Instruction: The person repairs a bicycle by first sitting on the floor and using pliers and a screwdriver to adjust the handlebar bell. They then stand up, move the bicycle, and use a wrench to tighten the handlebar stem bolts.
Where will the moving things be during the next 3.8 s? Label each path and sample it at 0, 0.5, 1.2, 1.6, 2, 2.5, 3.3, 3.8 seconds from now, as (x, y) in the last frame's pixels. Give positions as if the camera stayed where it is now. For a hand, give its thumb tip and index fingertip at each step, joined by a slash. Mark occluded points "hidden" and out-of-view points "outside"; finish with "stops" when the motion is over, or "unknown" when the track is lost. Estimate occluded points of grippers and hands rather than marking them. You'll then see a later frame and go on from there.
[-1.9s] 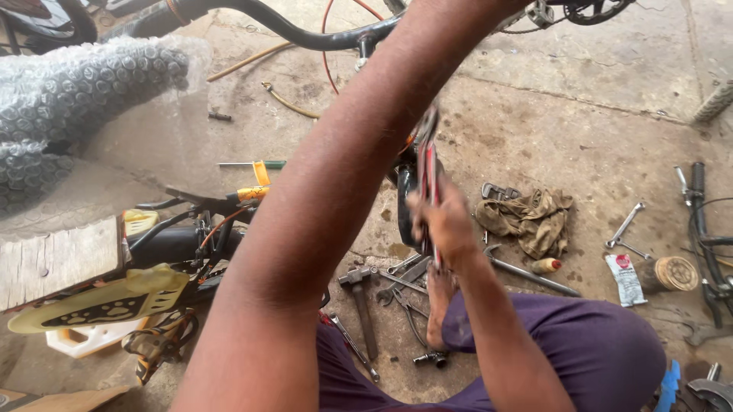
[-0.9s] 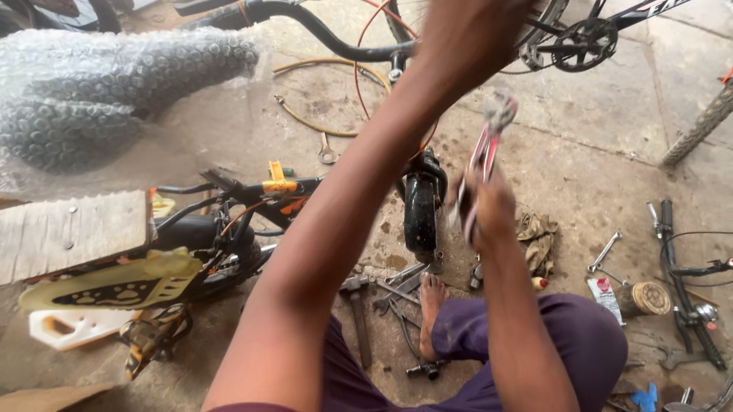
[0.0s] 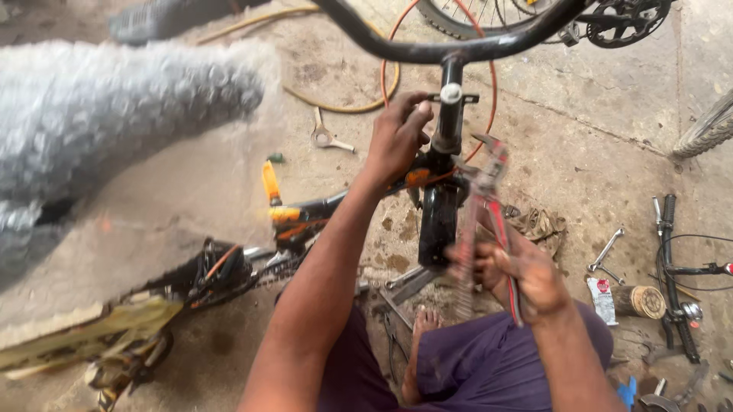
red-handled groove-joint pliers: (483, 208) (546, 156) (568, 126) (558, 140) (558, 161) (496, 200) (481, 207) (469, 211)
black and orange child's bicycle: (415, 176) (422, 178) (417, 173) (416, 169) (416, 172) (417, 168) (416, 191) (411, 187)
left hand: (425, 105)/(427, 97) (423, 97)/(430, 116) (415, 93)/(429, 114) (414, 97)/(433, 111) (408, 89)/(434, 99) (463, 89)/(458, 96) (463, 120)/(470, 112) (456, 114)/(463, 108)
right hand: (495, 248)/(474, 204) (520, 173)/(547, 133) (535, 155)/(564, 120) (513, 174)/(520, 135) (522, 199)/(537, 177) (521, 258)/(484, 205) (487, 248)/(452, 240) (446, 241)/(418, 222)

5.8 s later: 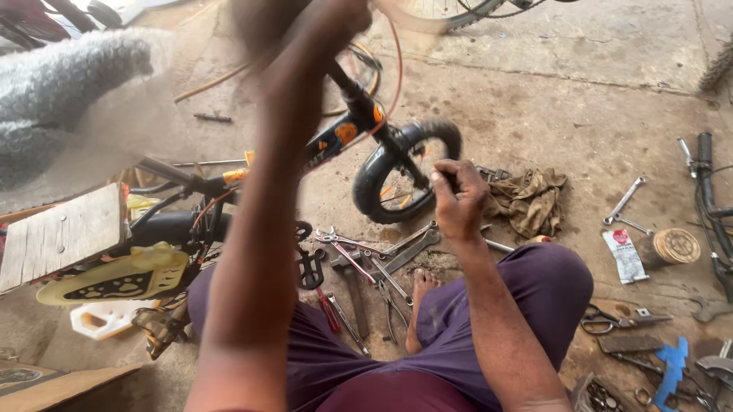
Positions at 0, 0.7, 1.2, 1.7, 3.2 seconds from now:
black and orange child's bicycle: (346, 132) (331, 143) (336, 142) (337, 145) (387, 164)
right hand: (434, 172)/(435, 166) (406, 177)/(406, 171) (403, 178)/(402, 171) (406, 178)/(405, 171) (523, 338)/(521, 330)

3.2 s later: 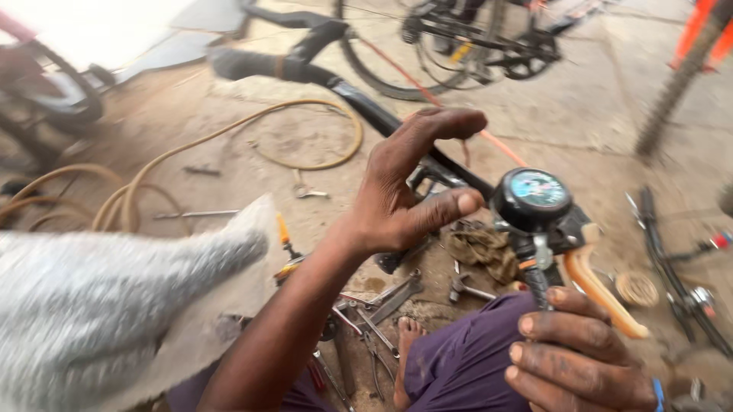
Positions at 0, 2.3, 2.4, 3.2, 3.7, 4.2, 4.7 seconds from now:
black and orange child's bicycle: (384, 223) (355, 176) (340, 187) (351, 305) (385, 317) (379, 316) (382, 304)
black bell cap with green picture: (533, 198) (423, 74) (412, 89) (491, 350) (519, 403) (515, 397) (509, 379)
oil squeeze bottle with red cap: hidden hidden hidden (581, 264) (597, 318) (602, 316) (591, 294)
left hand: (478, 204)/(473, 129) (407, 91)/(427, 75) (404, 101)/(427, 80) outside/(492, 284) outside/(506, 319) outside/(513, 347) outside/(572, 333)
right hand: (511, 381)/(509, 373) (507, 280)/(537, 282) unknown

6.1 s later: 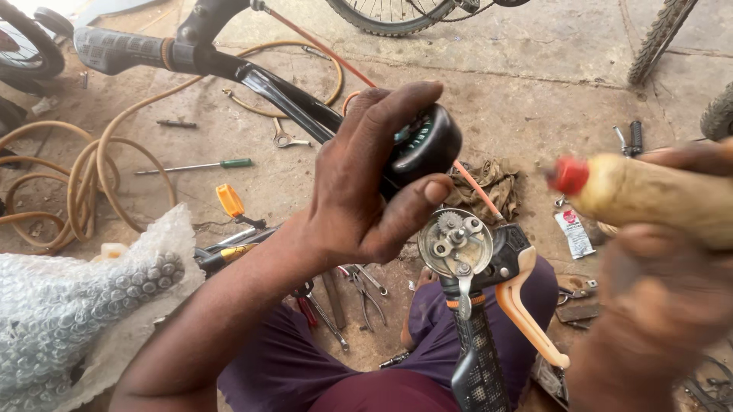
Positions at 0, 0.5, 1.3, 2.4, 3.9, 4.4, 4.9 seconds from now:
black and orange child's bicycle: (326, 223) (326, 223) (326, 223) (326, 223) (326, 223) (341, 192) (346, 191)
black bell cap with green picture: (421, 143) (426, 135) (421, 139) (418, 125) (418, 144) (451, 191) (449, 188)
oil squeeze bottle with red cap: (647, 197) (624, 244) (540, 273) hidden (486, 245) (525, 178) (526, 150)
left hand: (426, 173)/(422, 90) (433, 178)/(421, 90) (429, 180)/(420, 91) (427, 164)/(416, 80) (424, 182)/(425, 97) (450, 236)/(445, 141) (456, 233)/(445, 136)
right hand: (636, 221)/(675, 163) (633, 283)/(670, 198) (595, 299)/(691, 206) (548, 298)/(618, 236) (600, 293)/(658, 191) (639, 243)/(644, 118) (628, 201)/(645, 142)

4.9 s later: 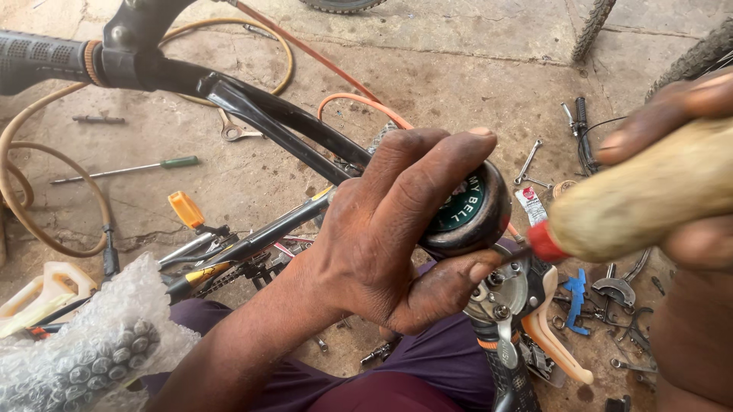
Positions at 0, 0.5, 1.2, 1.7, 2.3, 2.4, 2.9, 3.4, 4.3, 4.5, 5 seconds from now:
black and orange child's bicycle: (323, 200) (323, 204) (306, 200) (324, 165) (291, 148) (290, 143) (288, 160) (283, 166) (260, 142) (253, 145) (260, 157)
black bell cap with green picture: (464, 206) (461, 203) (427, 91) (397, 50) outside outside outside outside outside outside outside
oil squeeze bottle with red cap: (647, 195) (674, 205) (706, 74) outside (424, 215) (429, 221) (417, 239) stops
left hand: (473, 258)/(456, 143) (469, 257)/(452, 142) (446, 158)/(437, 65) (408, 77)/(390, 25) outside outside outside outside outside (336, 28)/outside (343, 44)/outside
right hand: (626, 194)/(640, 131) (701, 243)/(704, 101) (646, 115)/(588, 81) (597, 8)/outside (420, 207)/(427, 204) (422, 221)/(429, 216) (445, 232)/(461, 226) (496, 152)/(515, 135) outside outside outside

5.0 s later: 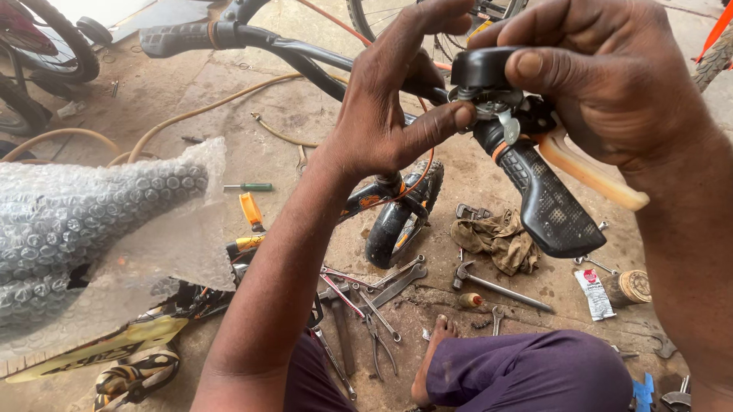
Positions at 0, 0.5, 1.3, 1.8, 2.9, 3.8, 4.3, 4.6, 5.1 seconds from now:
black and orange child's bicycle: (369, 199) (371, 205) (373, 202) (375, 200) (376, 195) (376, 193) (365, 198) (372, 197) (397, 183)
black bell cap with green picture: (487, 68) (482, 64) (486, 75) (483, 79) (488, 76) (492, 89) (495, 90) (486, 95) hidden
left hand: (467, 122)/(450, 8) (466, 116)/outside (459, 83)/(462, 42) (457, 94)/(469, 60) (454, 93)/(470, 65) (436, 77)/outside (444, 76)/outside (431, 59)/outside (444, 33)/outside
right hand: (518, 61)/(502, 49) (516, 51)/(498, 46) (521, 70)/(503, 56) (505, 81)/(493, 60) (565, 13)/(528, 8) (586, 29)/outside (542, 76)/(508, 34) (502, 87)/(494, 42) (449, 122)/(491, 92)

